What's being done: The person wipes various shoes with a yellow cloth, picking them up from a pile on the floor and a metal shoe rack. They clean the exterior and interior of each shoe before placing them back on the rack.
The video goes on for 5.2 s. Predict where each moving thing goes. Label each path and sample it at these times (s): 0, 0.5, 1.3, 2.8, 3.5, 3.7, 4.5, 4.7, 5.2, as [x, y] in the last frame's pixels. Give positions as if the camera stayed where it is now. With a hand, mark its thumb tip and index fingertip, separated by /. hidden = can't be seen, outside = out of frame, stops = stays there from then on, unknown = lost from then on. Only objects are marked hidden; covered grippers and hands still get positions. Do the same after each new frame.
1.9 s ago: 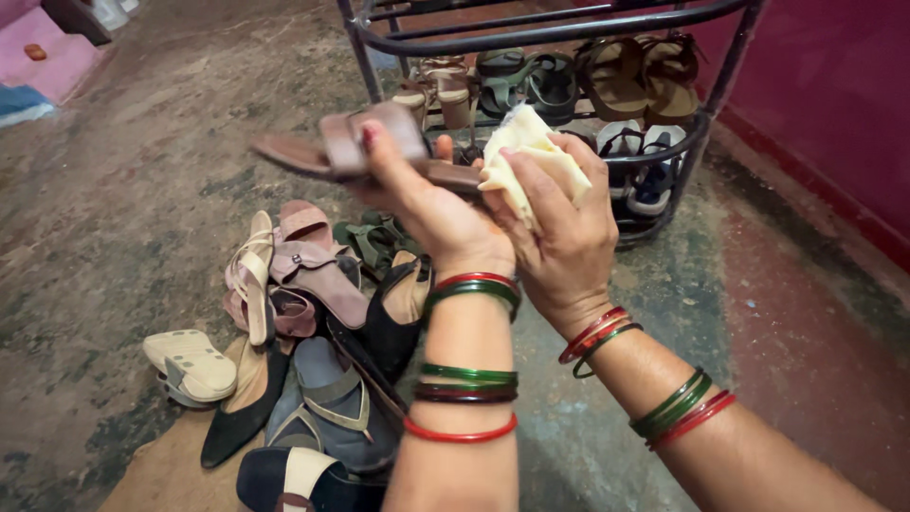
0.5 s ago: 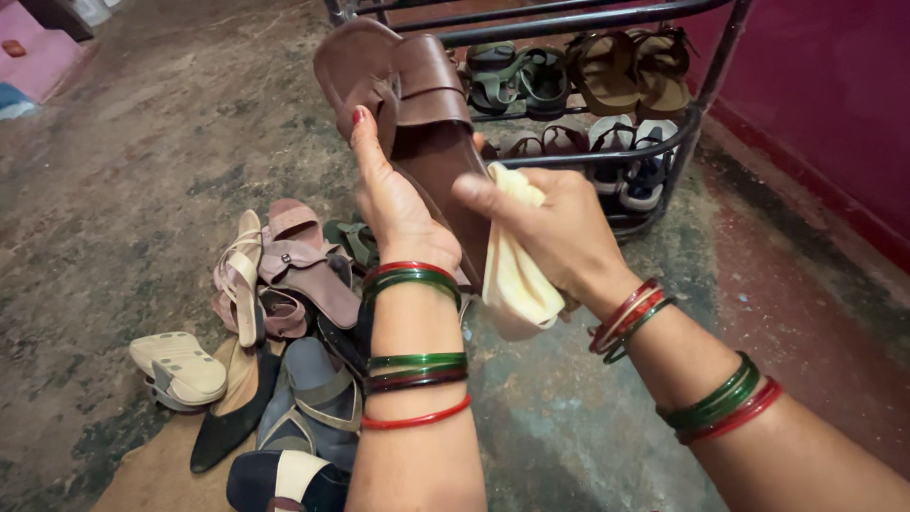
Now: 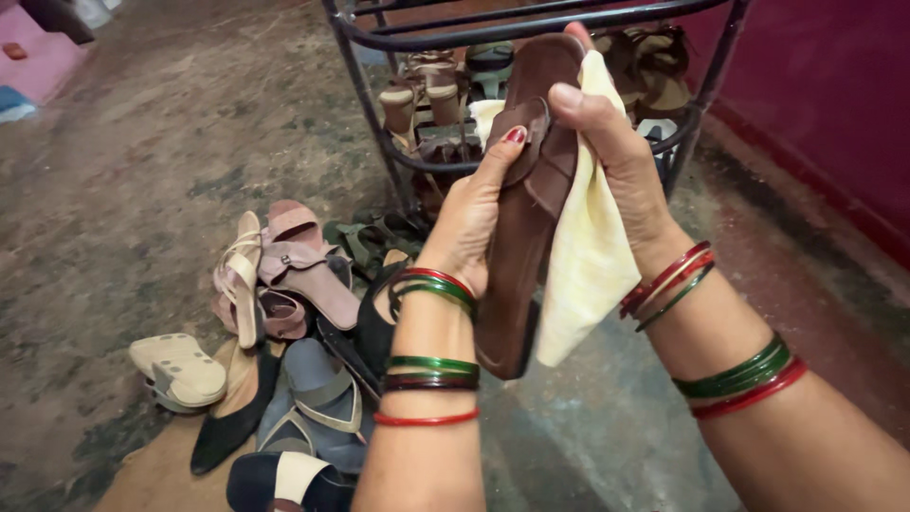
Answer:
brown leather slide sandal: [529, 199] [572, 218] [508, 244] [577, 196] [572, 190] [565, 192] [564, 146] [575, 118] [607, 126]
pale yellow cloth: [586, 242] [621, 253] [559, 341] [484, 359] [484, 359] [484, 359] [484, 359] [484, 359] hidden
left hand: [513, 133]/[549, 149] [555, 167]/[582, 181] [472, 172]/[495, 173] [583, 230]/[558, 212] [577, 227]/[554, 209] [572, 231]/[548, 215] [559, 200]/[541, 165] [564, 173]/[550, 139] [594, 156]/[575, 125]
right hand: [576, 95]/[570, 23] [640, 59]/[616, 70] [538, 196]/[524, 220] [586, 201]/[583, 211] [583, 203]/[570, 202] [579, 210]/[567, 204] [583, 190]/[566, 156] [596, 159]/[578, 129] [644, 156]/[605, 122]

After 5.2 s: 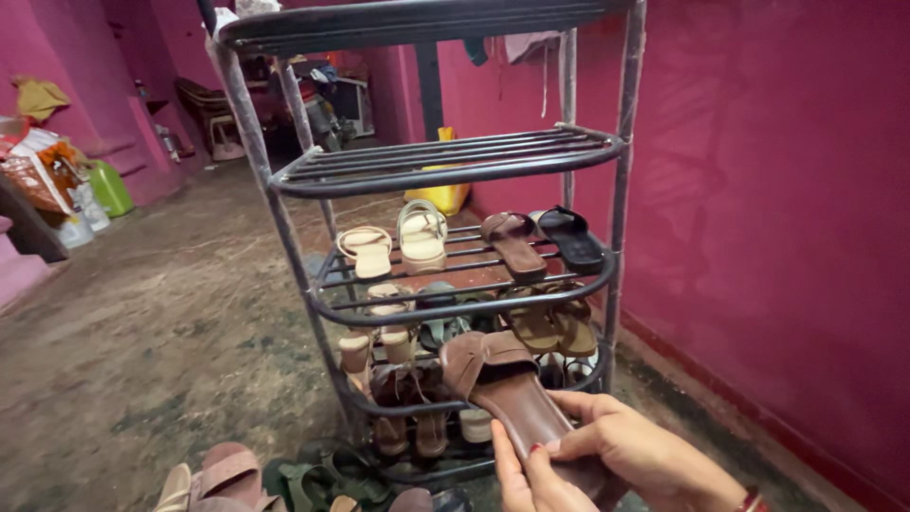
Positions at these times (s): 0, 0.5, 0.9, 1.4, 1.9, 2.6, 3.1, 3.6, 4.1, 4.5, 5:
brown leather slide sandal: [518, 404] [533, 305] [539, 234] [542, 228] [513, 234] [496, 241] [494, 242] [492, 238] [490, 237] [487, 240] [496, 239]
brown leather slide sandal: [513, 245] [513, 245] [513, 245] [497, 242] [464, 240] [451, 235] [450, 237] [447, 235] [447, 235] [444, 238] [455, 245]
left hand: [512, 427]/[495, 392] [531, 335]/[517, 308] [513, 240]/[516, 233] [527, 260]/[508, 259] [495, 251]/[475, 255] [475, 251]/[463, 257] [472, 251]/[464, 256] [475, 250]/[463, 252] [481, 252]/[465, 254] [492, 254]/[471, 262] [483, 271]/[467, 269]
right hand: [546, 446]/[514, 404] [559, 341]/[538, 321] [551, 247]/[539, 242] [550, 242]/[543, 234] [519, 240]/[516, 239] [503, 248]/[504, 257] [500, 247]/[509, 259] [490, 249]/[498, 245] [493, 253]/[498, 249] [492, 256]/[508, 253] [483, 274]/[494, 248]

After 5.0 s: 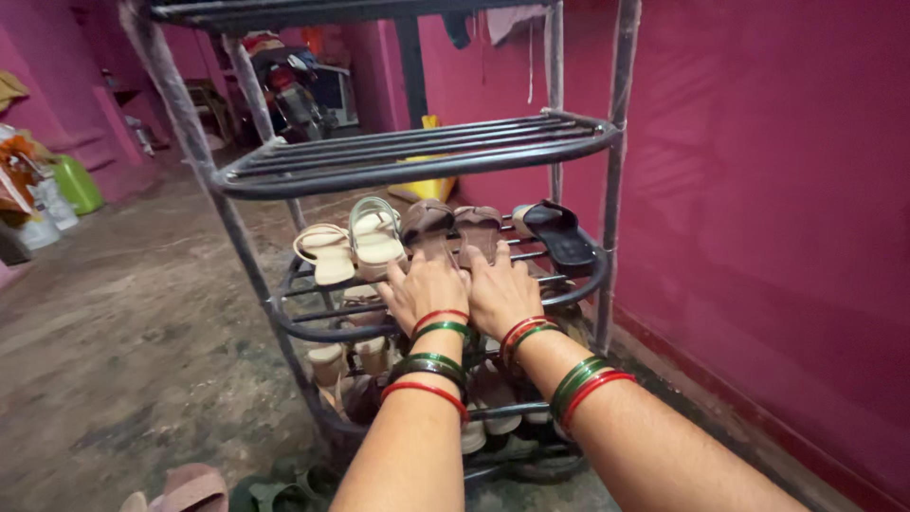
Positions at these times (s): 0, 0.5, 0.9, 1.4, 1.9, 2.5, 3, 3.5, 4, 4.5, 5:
left hand: [462, 272]/[445, 270] [443, 268]/[433, 259] [435, 290]/[427, 279] [356, 400]/[351, 379] outside outside outside outside outside outside outside
right hand: [461, 276]/[474, 246] [455, 278]/[463, 240] [451, 305]/[448, 254] [362, 418]/[351, 361] outside outside outside outside outside outside outside

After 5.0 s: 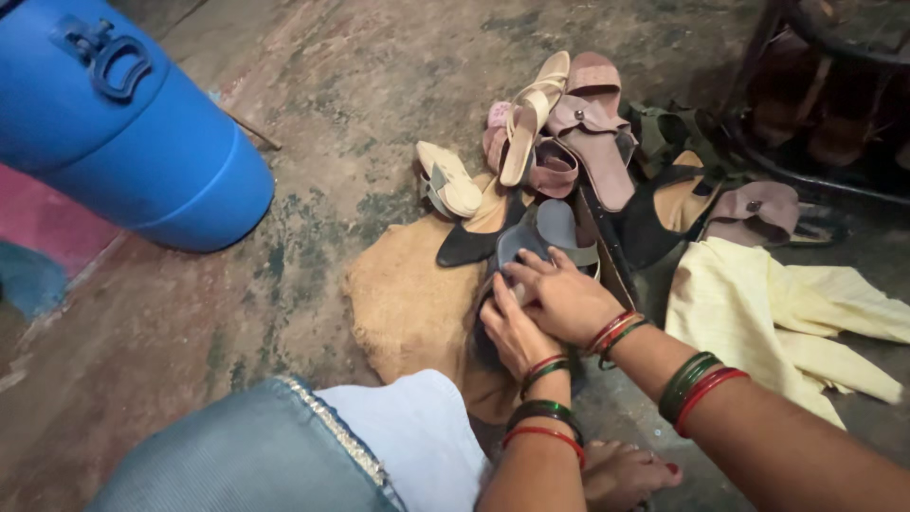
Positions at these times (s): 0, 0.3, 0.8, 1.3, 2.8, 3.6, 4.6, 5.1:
pale yellow cloth: [775, 324] [775, 324] [775, 324] [775, 324] outside outside outside outside
black sandal with wide cream strap: [523, 296] [522, 275] [635, 231] [833, 217] outside outside outside outside
left hand: [540, 303]/[496, 273] [528, 275]/[489, 248] [612, 223]/[587, 193] [778, 217]/[772, 184] outside outside outside outside
right hand: [523, 312]/[503, 277] [525, 290]/[510, 241] [615, 242]/[618, 184] [786, 233]/[808, 174] outside outside outside outside

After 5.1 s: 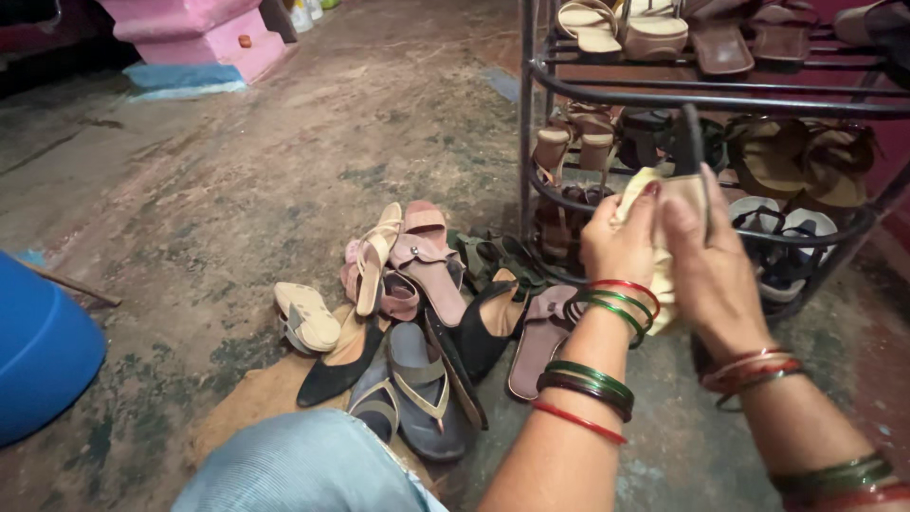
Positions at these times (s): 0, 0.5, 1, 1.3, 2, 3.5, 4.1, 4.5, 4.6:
pale yellow cloth: [647, 235] [596, 195] [677, 225] [597, 202] [607, 185] [703, 191] [618, 200] [728, 294] [743, 291]
black sandal with wide cream strap: [690, 213] [661, 232] [709, 225] [660, 243] [675, 245] [736, 236] [700, 227] [840, 166] [860, 168]
left hand: [649, 193]/[645, 203] [597, 175]/[589, 193] [675, 181]/[659, 188] [595, 176]/[579, 188] [602, 156]/[578, 164] [743, 169]/[659, 172] [603, 176]/[586, 196] [732, 240]/[719, 249] [763, 242]/[758, 241]
right hand: [671, 206]/[703, 170] [654, 224]/[649, 190] [690, 218]/[702, 190] [662, 231]/[646, 211] [684, 232]/[658, 223] [750, 191]/[694, 173] [675, 223]/[659, 207] [829, 154]/[852, 125] [849, 151]/[833, 134]

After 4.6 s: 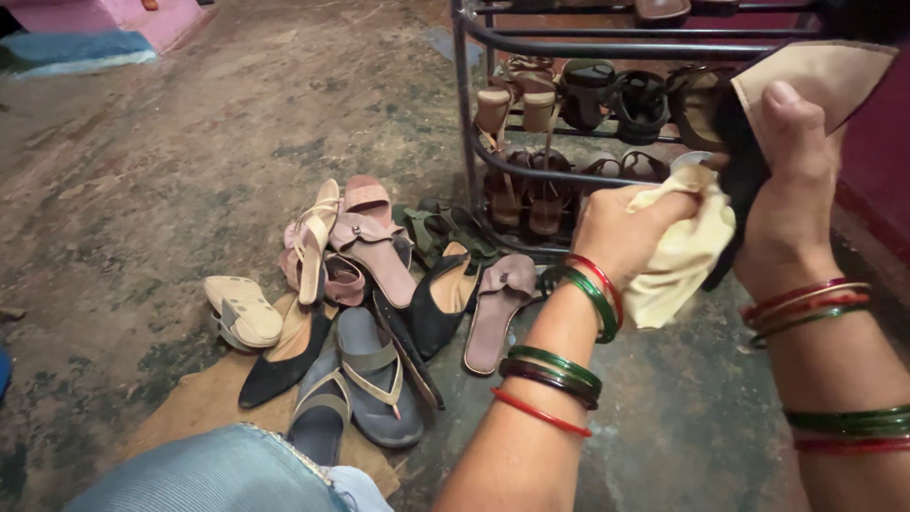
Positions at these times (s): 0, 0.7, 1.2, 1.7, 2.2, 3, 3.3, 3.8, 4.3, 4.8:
pale yellow cloth: [680, 249] [684, 181] [632, 158] [737, 198] [683, 184] [678, 205] [574, 154] [553, 128] [591, 88] [526, 119]
black sandal with wide cream strap: [789, 114] [725, 118] [660, 130] [765, 106] [705, 106] [714, 112] [687, 135] [627, 188] [633, 193] [629, 217]
left hand: [699, 197]/[694, 196] [680, 151]/[673, 114] [633, 140]/[610, 147] [740, 186]/[726, 190] [690, 166]/[685, 185] [679, 183]/[667, 194] [572, 139]/[560, 144] [552, 130]/[534, 105] [580, 128]/[567, 93] [524, 125]/[506, 98]
right hand: [779, 96]/[764, 79] [752, 98]/[663, 116] [687, 135]/[613, 153] [821, 86]/[740, 108] [744, 113]/[702, 99] [753, 97]/[707, 87] [657, 182]/[664, 127] [623, 234]/[605, 183] [624, 232]/[606, 176] [645, 251]/[608, 197]

